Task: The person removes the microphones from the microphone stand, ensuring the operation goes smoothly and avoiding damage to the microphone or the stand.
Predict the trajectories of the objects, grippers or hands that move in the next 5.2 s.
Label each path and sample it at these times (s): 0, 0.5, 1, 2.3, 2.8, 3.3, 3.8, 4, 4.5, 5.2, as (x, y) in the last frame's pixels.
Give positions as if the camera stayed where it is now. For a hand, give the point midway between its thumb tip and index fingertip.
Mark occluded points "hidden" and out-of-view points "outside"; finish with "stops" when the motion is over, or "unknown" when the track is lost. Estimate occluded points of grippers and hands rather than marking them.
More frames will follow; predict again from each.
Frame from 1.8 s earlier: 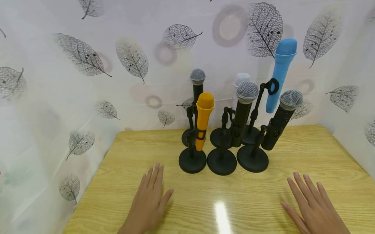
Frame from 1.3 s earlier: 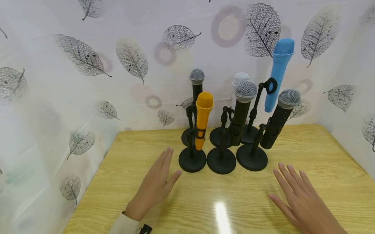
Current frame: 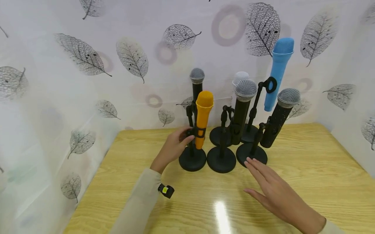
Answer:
orange microphone: (202, 120) (201, 122) (203, 129) (219, 147) (226, 149) (231, 149) stops
black microphone stand: (192, 151) (192, 153) (192, 160) (203, 179) (208, 181) (210, 182) stops
left hand: (193, 133) (193, 135) (193, 144) (207, 163) (212, 165) (216, 166) (219, 163) stops
right hand: (245, 177) (237, 175) (233, 173) (224, 158) (225, 156) (228, 155) stops

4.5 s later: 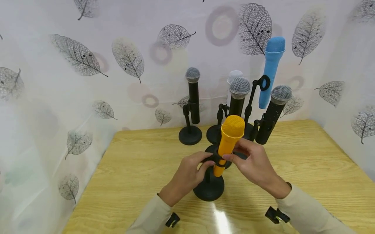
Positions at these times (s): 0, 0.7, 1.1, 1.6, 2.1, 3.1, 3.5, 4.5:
orange microphone: (227, 145) (227, 144) (227, 143) (226, 143) (228, 140) (230, 137) (230, 134) (239, 119)
right hand: (224, 151) (225, 150) (225, 150) (224, 150) (225, 151) (224, 152) (225, 150) (231, 139)

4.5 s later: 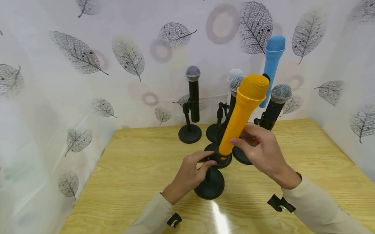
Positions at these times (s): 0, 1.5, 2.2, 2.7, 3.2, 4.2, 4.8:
orange microphone: (239, 118) (264, 139) (267, 157) (271, 167) (276, 175) (284, 181) (282, 172)
black microphone stand: (209, 177) (193, 171) (178, 164) (170, 158) (164, 153) (159, 146) (157, 143)
left hand: (216, 159) (195, 159) (178, 151) (169, 144) (162, 138) (156, 131) (154, 128)
right hand: (231, 137) (260, 151) (270, 166) (275, 175) (279, 181) (287, 184) (285, 177)

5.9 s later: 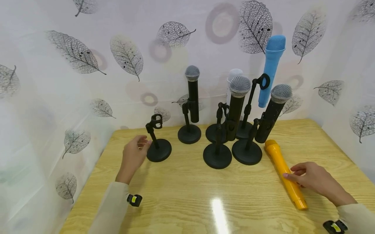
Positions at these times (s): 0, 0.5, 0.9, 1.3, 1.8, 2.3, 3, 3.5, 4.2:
black microphone with silver head: (236, 109) (236, 109) (236, 109) (236, 109) (236, 109) (234, 111) (231, 120) (228, 127) (225, 134)
black microphone stand: (218, 148) (218, 148) (218, 148) (218, 148) (218, 149) (218, 151) (215, 160) (211, 167) (209, 174)
left hand: (149, 139) (170, 148) (197, 146) (211, 136) (223, 133) (222, 138) (219, 147) (215, 156) (212, 164)
right hand: (289, 174) (292, 171) (284, 172) (274, 170) (254, 165) (246, 158) (244, 152) (239, 148) (228, 144)

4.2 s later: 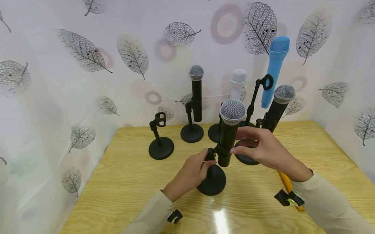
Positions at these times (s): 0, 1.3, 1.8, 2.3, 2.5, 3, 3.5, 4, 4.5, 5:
black microphone with silver head: (228, 133) (228, 132) (227, 132) (227, 133) (227, 133) (228, 128) (228, 127) stops
left hand: (215, 162) (217, 152) (217, 152) (217, 149) stops

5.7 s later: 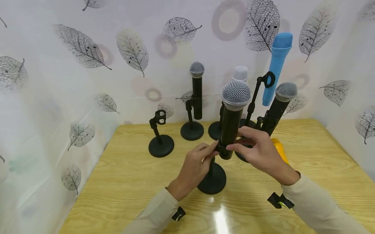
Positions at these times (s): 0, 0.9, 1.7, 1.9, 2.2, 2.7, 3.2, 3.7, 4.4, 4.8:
black microphone with silver head: (230, 122) (231, 117) (266, 83) (268, 89) (271, 104) (279, 128) (289, 146) (300, 159) (307, 167) (306, 166)
black microphone stand: (212, 171) (211, 171) (211, 171) (211, 171) (210, 172) (199, 171) (185, 170) (174, 169) (162, 168) (156, 168)
left hand: (219, 148) (219, 148) (218, 151) (217, 160) (215, 162) (203, 161) (187, 160) (174, 160) (161, 158) (154, 157)
right hand: (227, 143) (227, 139) (248, 118) (255, 119) (264, 126) (279, 144) (293, 160) (306, 171) (314, 175) (311, 173)

